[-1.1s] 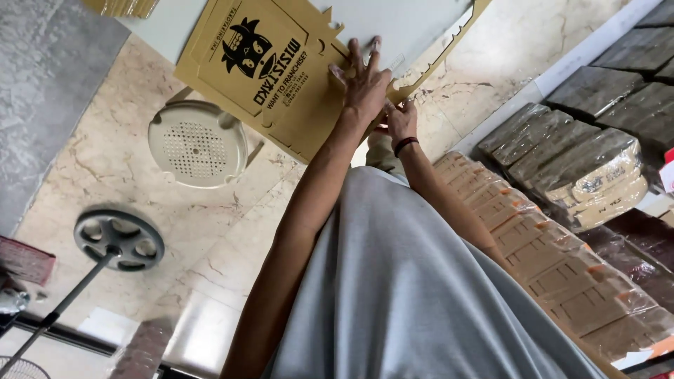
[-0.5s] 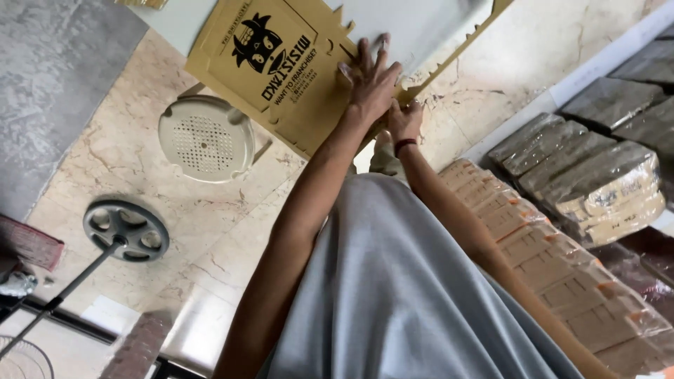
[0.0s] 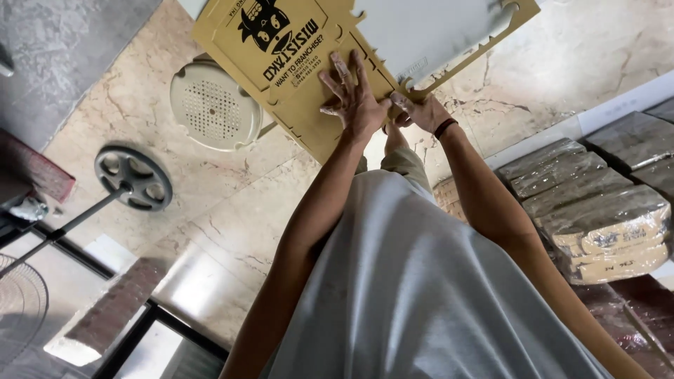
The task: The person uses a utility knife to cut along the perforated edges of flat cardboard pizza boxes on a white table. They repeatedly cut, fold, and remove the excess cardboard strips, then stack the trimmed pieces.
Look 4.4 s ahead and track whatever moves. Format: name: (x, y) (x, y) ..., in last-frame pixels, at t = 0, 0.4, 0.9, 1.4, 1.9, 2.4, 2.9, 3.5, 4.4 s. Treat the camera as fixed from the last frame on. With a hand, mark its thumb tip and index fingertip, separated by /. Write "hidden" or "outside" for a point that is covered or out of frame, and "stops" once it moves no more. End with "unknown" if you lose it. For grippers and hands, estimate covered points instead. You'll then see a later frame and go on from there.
stack of printed die-cut brown cardboard sheets: (351, 16) (349, 14) (352, 10) (350, 12) (348, 11) (342, 36) (340, 51) (341, 60) (350, 57)
left hand: (388, 101)/(351, 52) (383, 103)/(353, 49) (374, 99)/(354, 52) (358, 103)/(349, 45) (364, 100)/(350, 49) (321, 128)/(361, 110) (312, 126)/(360, 115) (334, 131)/(365, 106) (319, 126)/(365, 116)
right hand: (392, 98)/(389, 104) (395, 94)/(390, 96) (387, 107)/(391, 105) (389, 100)/(384, 101) (389, 91)/(394, 99) (341, 143)/(344, 155) (335, 150)/(338, 160) (330, 157)/(345, 145) (335, 151)/(359, 147)

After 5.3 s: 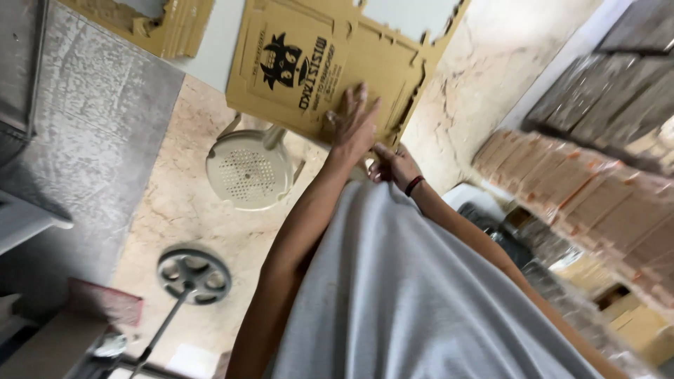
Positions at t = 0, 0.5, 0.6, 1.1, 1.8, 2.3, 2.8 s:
stack of printed die-cut brown cardboard sheets: (356, 32) (347, 14) (344, 13) (339, 14) (333, 25) (330, 18) (328, 16)
left hand: (371, 134)/(380, 97) (315, 134)/(287, 143) (312, 127)/(289, 142) (305, 110)/(280, 131) (305, 119)/(284, 141) (267, 98)/(220, 107) (267, 92)/(231, 94)
right hand: (375, 145)/(379, 146) (408, 96)/(412, 97) (387, 37)/(386, 26) (352, 39)/(335, 5) (353, 27)/(328, 11) (353, 35)/(334, 21) (403, 127)/(380, 112)

